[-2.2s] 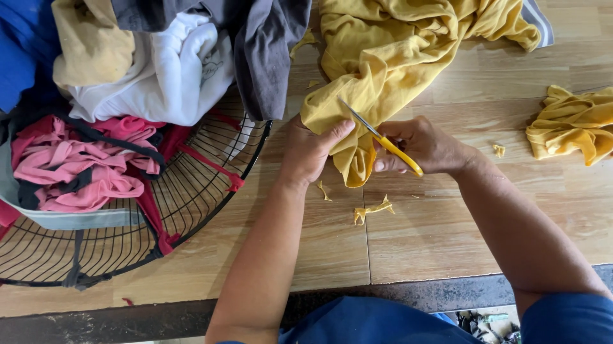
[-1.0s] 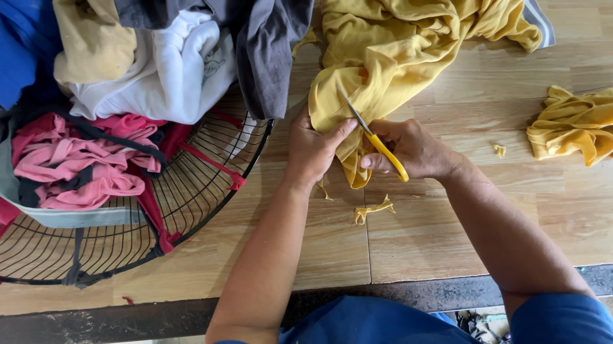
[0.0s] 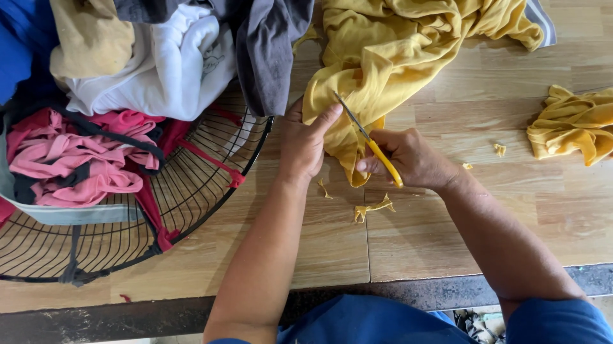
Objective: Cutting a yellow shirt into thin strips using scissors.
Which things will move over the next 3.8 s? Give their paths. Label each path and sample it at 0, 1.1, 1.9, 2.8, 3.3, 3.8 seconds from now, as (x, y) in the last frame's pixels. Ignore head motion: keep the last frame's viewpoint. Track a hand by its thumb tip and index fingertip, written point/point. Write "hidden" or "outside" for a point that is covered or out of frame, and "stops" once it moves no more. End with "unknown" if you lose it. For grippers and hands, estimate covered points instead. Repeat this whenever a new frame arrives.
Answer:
yellow shirt: (395, 53) (390, 53) (394, 48) (397, 75) (419, 63) (391, 58)
yellow-handled scissors: (370, 141) (358, 143) (471, 37) (504, 17) (337, 25) (412, 88)
left hand: (342, 106)/(330, 98) (340, 113)/(321, 91) (344, 117)/(344, 91) (380, 145)/(384, 134) (380, 154)/(388, 157) (355, 114)/(358, 103)
right hand: (359, 168)/(372, 159) (343, 164)/(362, 161) (431, 54)/(466, 19) (507, 15)/outside (330, 33)/(342, 20) (389, 121)/(387, 75)

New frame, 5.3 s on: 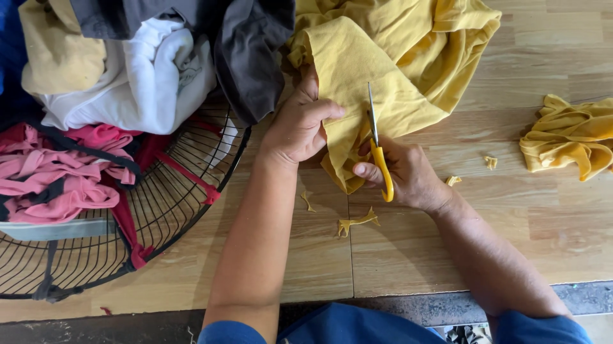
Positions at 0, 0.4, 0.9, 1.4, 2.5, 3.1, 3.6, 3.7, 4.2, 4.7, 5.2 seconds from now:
yellow-handled scissors: (376, 145) (373, 146) (375, 146) (373, 148) (375, 146) (374, 143) (372, 145) (375, 140) (374, 160) (376, 176) (373, 163)
left hand: (338, 114)/(347, 58) (334, 117)/(344, 52) (335, 119)/(340, 48) (330, 118)/(329, 48) (352, 70)/(360, 68) (353, 77)/(353, 76) (358, 105)/(350, 83) (358, 106)/(351, 82) (352, 125)/(347, 103) (346, 99)/(353, 102) (349, 128)/(349, 109)
right hand: (356, 173)/(362, 160) (350, 172)/(355, 150) (353, 173)/(357, 154) (351, 172)/(361, 168) (353, 164)/(363, 171) (354, 159)/(366, 167) (352, 162)/(363, 168) (353, 159)/(364, 166) (351, 173)/(363, 187) (354, 193)/(366, 201) (350, 183)/(364, 186)

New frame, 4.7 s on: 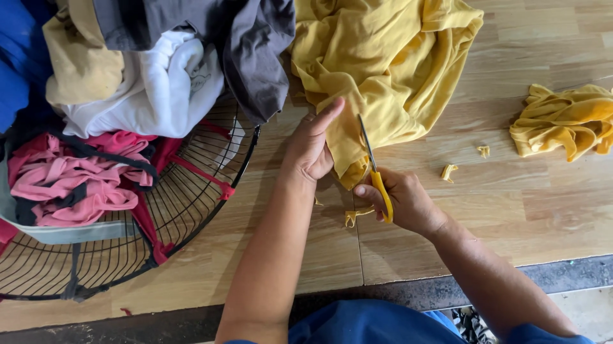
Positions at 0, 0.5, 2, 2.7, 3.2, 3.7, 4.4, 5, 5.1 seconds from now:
yellow-handled scissors: (374, 170) (371, 157) (376, 171) (378, 167) (377, 156) (375, 150) (382, 171) (378, 167) (377, 166)
left hand: (343, 97)/(349, 100) (346, 126)/(345, 107) (343, 106)/(337, 107) (340, 105)/(341, 102) (331, 105)/(340, 102) (351, 134)/(347, 112) (345, 112)/(340, 110) (346, 106)/(338, 102) (347, 112)/(337, 104)
right hand: (354, 188)/(366, 195) (350, 178)/(363, 181) (357, 191)/(372, 198) (361, 187)/(376, 193) (358, 178)/(372, 179) (358, 171)/(371, 174) (367, 192)/(382, 198) (359, 187)/(376, 192) (360, 187)/(375, 191)

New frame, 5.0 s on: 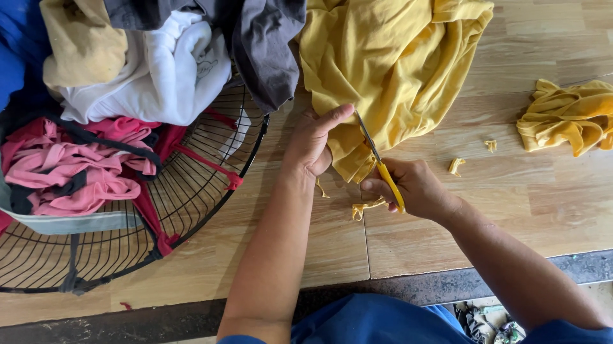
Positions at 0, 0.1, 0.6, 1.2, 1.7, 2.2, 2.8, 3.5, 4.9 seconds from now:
yellow-handled scissors: (380, 163) (380, 162) (377, 148) (374, 147) (370, 141) (372, 153) (375, 156) (371, 150) (372, 147)
left hand: (351, 100)/(342, 96) (352, 107)/(341, 98) (355, 110)/(347, 104) (338, 101)/(329, 95) (334, 92)/(330, 91) (332, 97)/(326, 91) (358, 124)/(342, 108) (358, 129)/(345, 110) (359, 125)/(348, 108)
right hand: (362, 184)/(378, 188) (362, 183)/(377, 188) (362, 171)/(375, 178) (360, 171)/(373, 179) (357, 164)/(371, 168) (358, 175)/(372, 179) (358, 179)/(373, 181) (354, 175)/(367, 173) (354, 167)/(371, 174)

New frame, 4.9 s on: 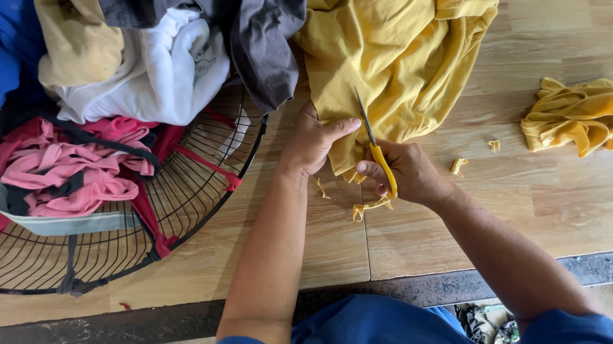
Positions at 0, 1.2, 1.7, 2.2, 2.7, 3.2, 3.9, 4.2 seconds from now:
yellow-handled scissors: (374, 145) (374, 140) (374, 138) (379, 152) (387, 148) (390, 149) (383, 148) (382, 146)
left hand: (361, 123)/(350, 105) (362, 114)/(342, 95) (334, 92)/(331, 88) (352, 120)/(342, 95) (358, 142)/(355, 111) (352, 110)/(338, 89) (331, 102)/(328, 91) (349, 119)/(335, 99)
right hand: (356, 166)/(373, 173) (356, 158)/(371, 168) (358, 160)/(373, 168) (363, 176)/(376, 179) (374, 177)/(385, 172) (376, 173)/(390, 174) (369, 175)/(382, 175) (371, 176)/(383, 172)

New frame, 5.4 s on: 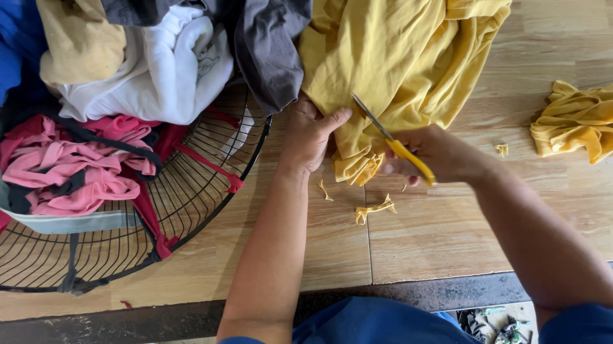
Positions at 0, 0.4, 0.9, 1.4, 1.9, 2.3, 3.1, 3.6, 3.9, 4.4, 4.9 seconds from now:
yellow shirt: (398, 62) (392, 66) (397, 73) (472, 71) (463, 106) (477, 73) (444, 112) (452, 94) (458, 66) (462, 78) (463, 88)
yellow-handled scissors: (393, 141) (423, 14) outside (608, 17) (394, 24) (391, 94) (376, 60) (434, 65) (489, 69) (493, 106) (459, 180)
left hand: (351, 110)/(339, 95) (377, 156)/(374, 103) (331, 96)/(333, 87) (382, 100)/(389, 91) (449, 194)/(447, 188) (432, 191)/(435, 185) (415, 185)/(419, 159) (351, 87)/(367, 80) (369, 101)/(385, 96) (388, 116)/(397, 109) (365, 114)/(388, 107)
right hand: (389, 169)/(390, 158) (399, 25)/outside outside (566, 18)/outside (416, 23)/outside (419, 96)/(401, 93) (411, 66)/(393, 57) unknown

